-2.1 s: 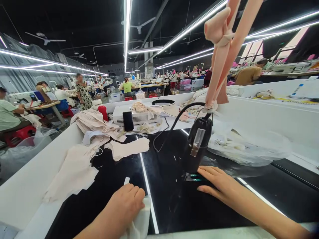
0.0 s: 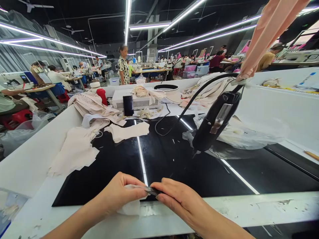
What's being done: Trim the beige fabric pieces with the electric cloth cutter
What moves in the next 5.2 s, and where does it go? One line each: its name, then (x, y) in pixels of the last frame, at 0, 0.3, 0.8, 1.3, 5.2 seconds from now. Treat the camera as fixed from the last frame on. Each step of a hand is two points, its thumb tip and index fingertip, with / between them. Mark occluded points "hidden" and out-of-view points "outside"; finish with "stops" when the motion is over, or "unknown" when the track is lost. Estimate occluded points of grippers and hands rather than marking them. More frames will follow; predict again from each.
teal thread snips: (155, 192) (154, 192) (151, 191) (150, 192) (209, 170)
right hand: (157, 193)/(154, 199) (155, 191)/(151, 199) (153, 193)/(150, 199) (151, 191)/(149, 201) unknown

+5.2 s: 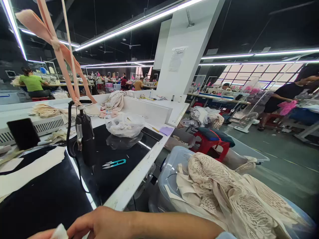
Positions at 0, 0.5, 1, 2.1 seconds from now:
beige fabric piece: hidden hidden outside (26, 170)

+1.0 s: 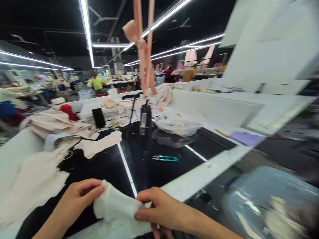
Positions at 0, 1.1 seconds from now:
beige fabric piece: (119, 208) (99, 144)
left hand: (104, 187)/(102, 190) (88, 147)/(91, 147)
right hand: (136, 218)/(135, 217) (108, 136)/(109, 136)

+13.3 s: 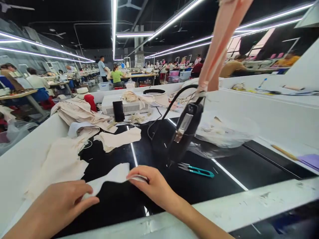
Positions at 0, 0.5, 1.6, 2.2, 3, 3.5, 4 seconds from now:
black electric cloth cutter: (185, 131) (185, 131) (157, 130) (150, 129) stops
beige fabric piece: (111, 177) (105, 190) (113, 202) stops
right hand: (132, 180)/(127, 180) (152, 207)/(143, 195) (151, 137)/(156, 125) (148, 137)/(150, 125) (149, 137)/(150, 125) (148, 139)/(149, 126) (147, 140)/(149, 128)

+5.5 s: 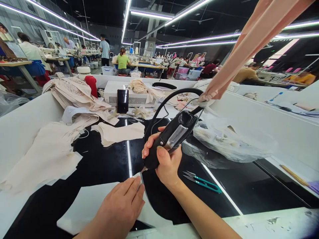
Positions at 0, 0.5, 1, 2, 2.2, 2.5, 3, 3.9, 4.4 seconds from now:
black electric cloth cutter: (170, 139) (168, 140) (166, 140) (217, 163) (218, 165) (208, 163) (206, 163) (219, 167) (212, 167)
beige fabric piece: (102, 206) (101, 206) (99, 207) (92, 198) (96, 196) stops
left hand: (141, 197)/(144, 185) (140, 197)/(143, 185) (138, 196)/(142, 184) (133, 187)/(138, 178) (148, 209)/(152, 202) (150, 214)/(153, 198) (148, 212)/(153, 196) (147, 212)/(152, 194) (145, 207)/(149, 193)
right hand: (157, 146)/(160, 131) (155, 148)/(158, 133) (154, 149)/(156, 132) (197, 170)/(195, 147) (197, 174)/(196, 152) (189, 171)/(190, 151) (189, 171)/(190, 151) (195, 174)/(195, 154) (189, 173)/(193, 154)

